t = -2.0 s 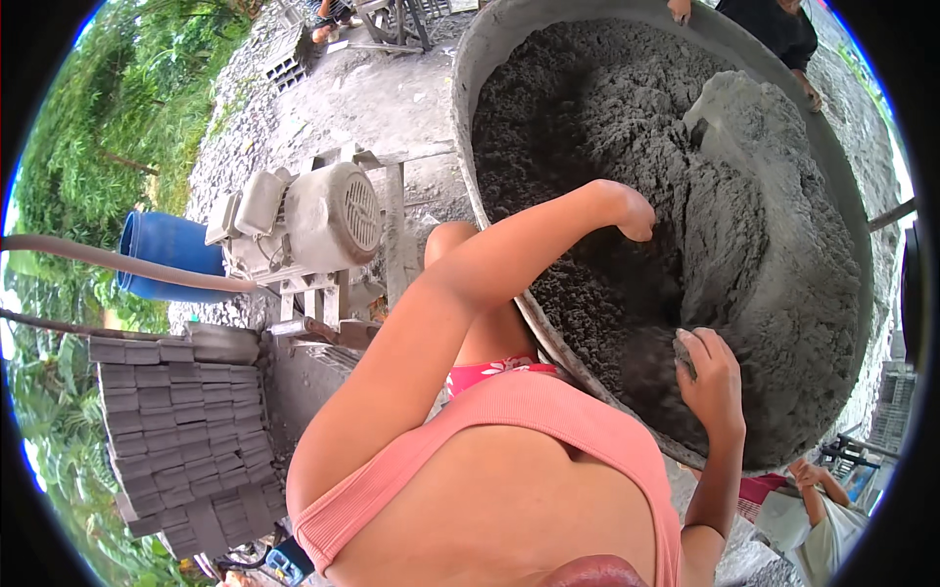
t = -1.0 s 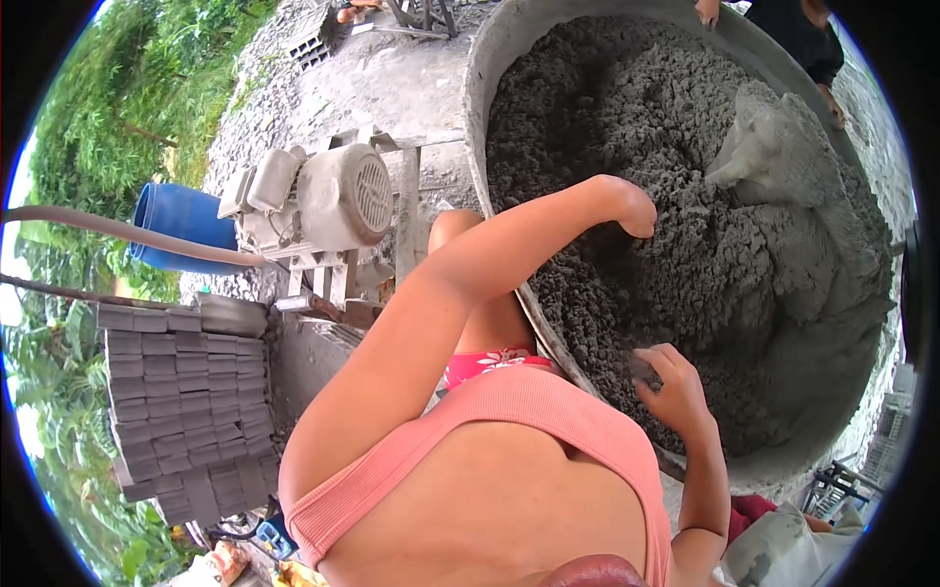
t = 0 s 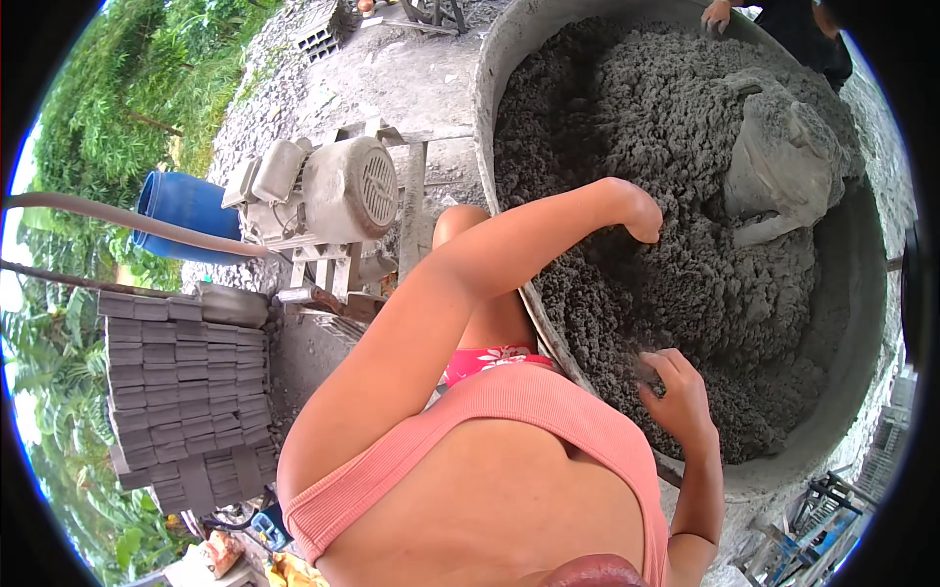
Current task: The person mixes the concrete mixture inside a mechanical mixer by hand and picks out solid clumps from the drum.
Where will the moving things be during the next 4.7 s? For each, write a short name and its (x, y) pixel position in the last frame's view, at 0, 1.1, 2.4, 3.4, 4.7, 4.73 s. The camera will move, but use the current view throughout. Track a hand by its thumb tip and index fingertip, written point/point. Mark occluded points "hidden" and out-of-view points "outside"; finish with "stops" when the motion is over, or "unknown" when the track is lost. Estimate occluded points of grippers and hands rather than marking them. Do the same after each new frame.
small grey concrete clump: (646, 371) (648, 371) (642, 364) (624, 382) (637, 368) (637, 368)
left hand: (653, 237)/(642, 230) (651, 216)/(642, 211) (636, 95)/(635, 97) (663, 115)/(667, 128) (659, 154)/(655, 155) (658, 154)/(655, 156)
right hand: (644, 385)/(646, 356) (646, 385)/(648, 356) (639, 376)/(641, 346) (635, 399)/(632, 370) (638, 378)/(639, 350) (638, 378)/(639, 350)

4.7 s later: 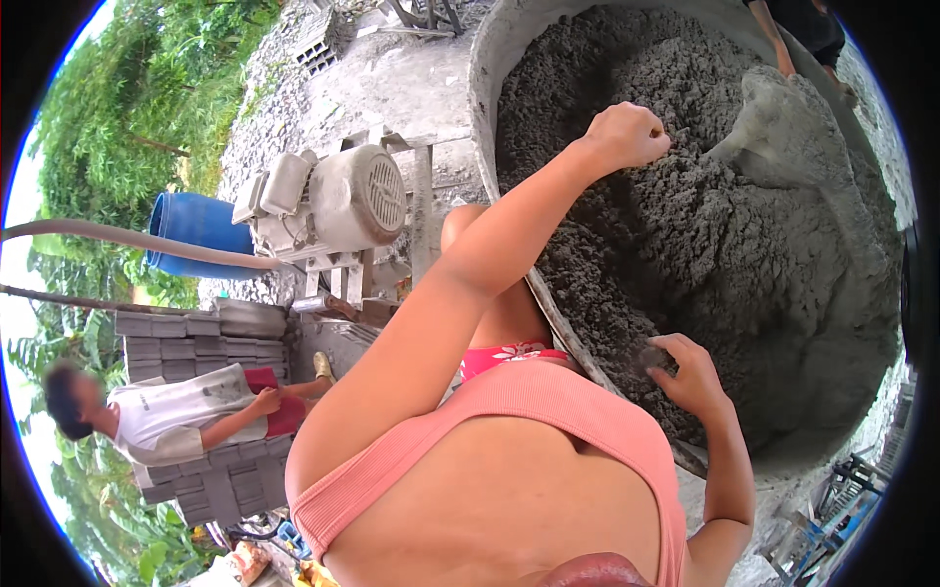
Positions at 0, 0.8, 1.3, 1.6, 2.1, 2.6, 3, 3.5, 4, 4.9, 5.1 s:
small grey concrete clump: (654, 358) (655, 361) (655, 359) (656, 359) (656, 359) (657, 358) (655, 355) (649, 355) (646, 355) (700, 352) (713, 346)
left hand: (660, 138)/(657, 140) (659, 140)/(654, 140) (657, 140)/(654, 143) (659, 137)/(655, 139) (659, 137)/(654, 137) (656, 134)/(653, 134) (658, 121)/(656, 119) (655, 112)/(654, 115) (690, 151)/(693, 152) (637, 275)/(641, 271) (636, 271)/(636, 268)

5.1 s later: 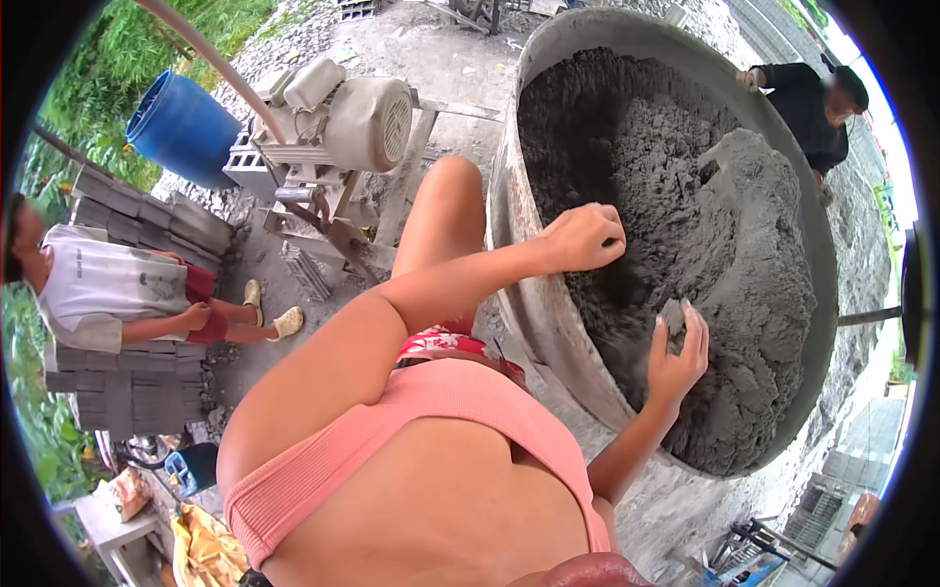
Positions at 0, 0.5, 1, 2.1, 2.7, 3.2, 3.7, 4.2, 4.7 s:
small grey concrete clump: (673, 316) (664, 307) (657, 298) (625, 316) (715, 334) (677, 334) (677, 326) (677, 321) (658, 316)
left hand: (617, 242)/(616, 243) (604, 244)/(600, 241) (608, 238)/(603, 236) (598, 222)/(597, 223) (604, 243)/(602, 245) (601, 244)/(601, 248) (601, 245)/(601, 248) (595, 230)/(598, 226) (591, 228)/(603, 205)
right hand: (665, 313)/(684, 299) (657, 307)/(675, 291) (650, 297)/(667, 280) (616, 320)/(638, 300) (707, 338)/(724, 321) (672, 337)/(684, 319) (673, 331)/(685, 312) (672, 324)/(686, 305) (652, 321)/(669, 298)

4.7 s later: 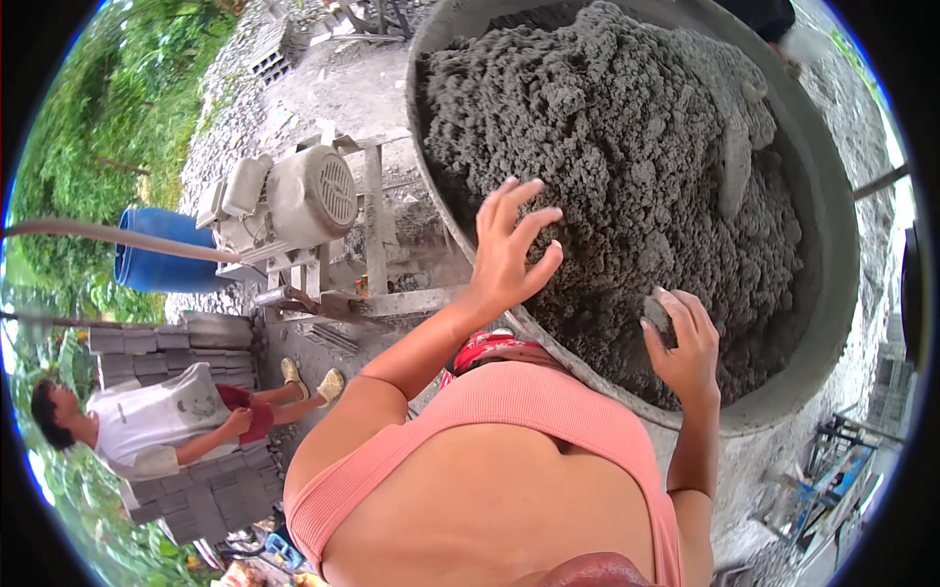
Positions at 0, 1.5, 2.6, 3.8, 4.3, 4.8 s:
small grey concrete clump: (656, 313) (708, 324) (639, 318) (632, 326) (612, 316) (610, 352)
grey concrete lump: hidden hidden hidden hidden (558, 327) (587, 310)
left hand: (551, 242)/(555, 212) (556, 232)/(579, 221) (587, 307)/(595, 290) (589, 292)/(581, 282) (585, 313)/(567, 308) (609, 295)/(589, 305)
right hand: (653, 318)/(663, 290) (705, 328)/(717, 303) (638, 341)/(636, 318) (638, 336)/(638, 321) (613, 325)/(611, 315) (613, 331)/(601, 328)

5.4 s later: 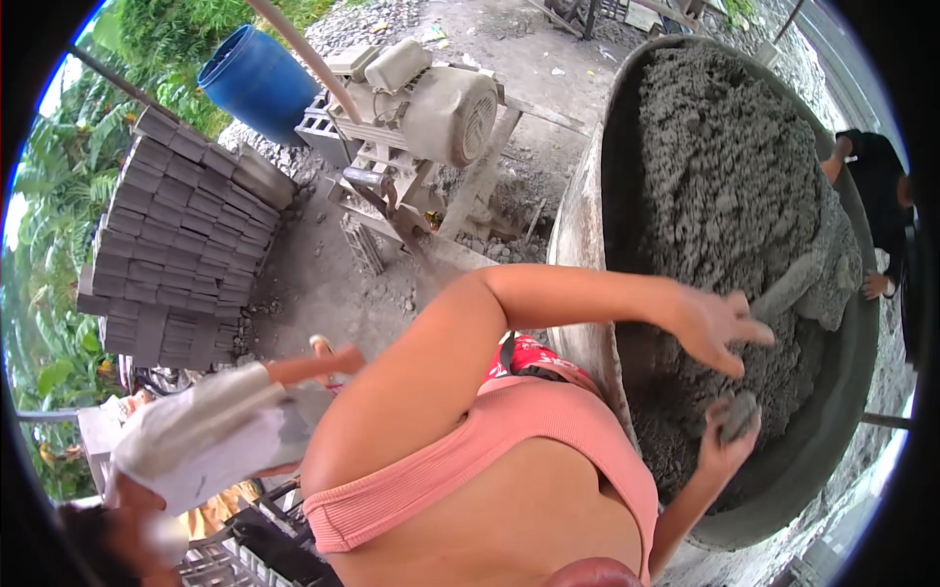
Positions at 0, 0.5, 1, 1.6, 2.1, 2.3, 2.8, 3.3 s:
left hand: (727, 372)/(751, 338) (662, 226)/(661, 189) (657, 218)/(660, 190) (652, 214)/(657, 201) (750, 267)/(761, 257) (690, 277)/(695, 269) (675, 293)/(675, 290) (676, 288)/(674, 281)
right hand: (741, 417)/(754, 401) (835, 494)/(849, 516) unknown

